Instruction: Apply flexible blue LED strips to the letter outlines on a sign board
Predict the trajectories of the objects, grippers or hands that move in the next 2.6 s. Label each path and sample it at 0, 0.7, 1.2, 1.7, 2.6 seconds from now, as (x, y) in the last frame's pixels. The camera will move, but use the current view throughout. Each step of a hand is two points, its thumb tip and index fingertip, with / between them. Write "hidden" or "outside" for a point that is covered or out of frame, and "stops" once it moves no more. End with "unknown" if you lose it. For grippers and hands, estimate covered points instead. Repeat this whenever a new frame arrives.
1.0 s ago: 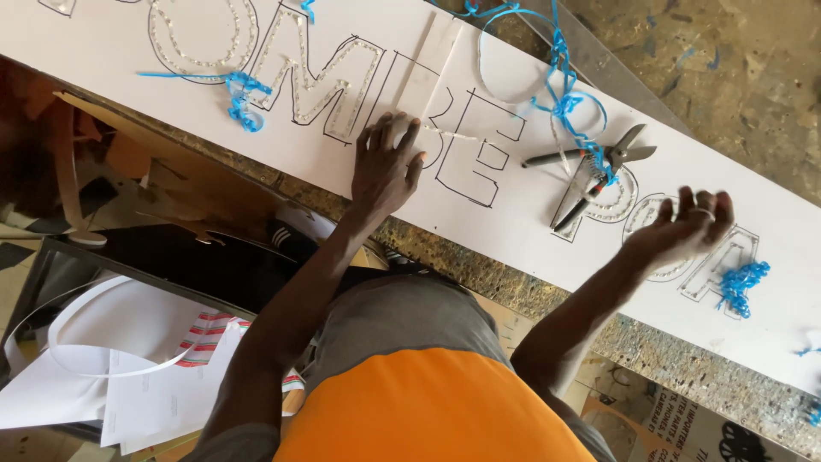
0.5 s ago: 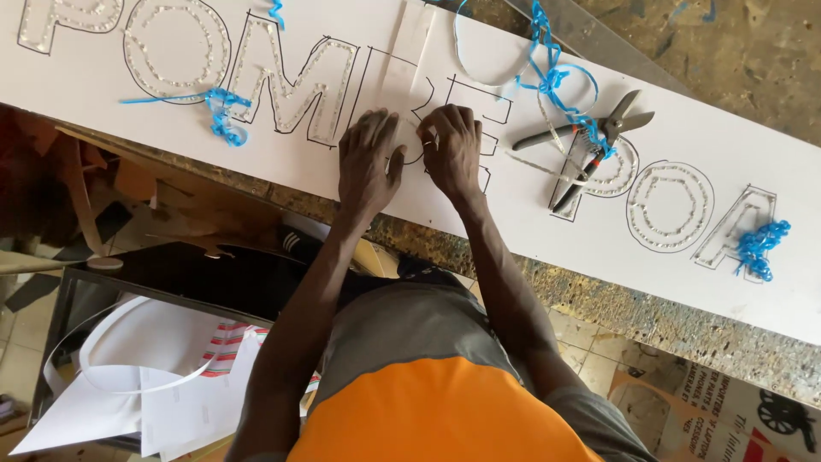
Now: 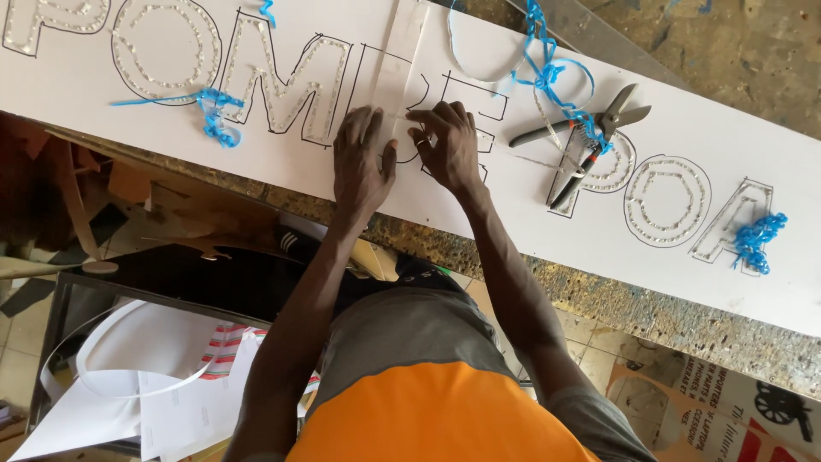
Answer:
thin white LED strip: (485, 141) (472, 141) stops
left hand: (394, 139)/(381, 110) (369, 129)/(365, 102) (369, 112)/(365, 110) (341, 106)/(347, 95) (375, 139)/(395, 115)
right hand: (410, 128)/(408, 118) (409, 118)/(410, 118) (407, 108)/(409, 108) (403, 113)/(405, 115) (402, 129)/(402, 128)

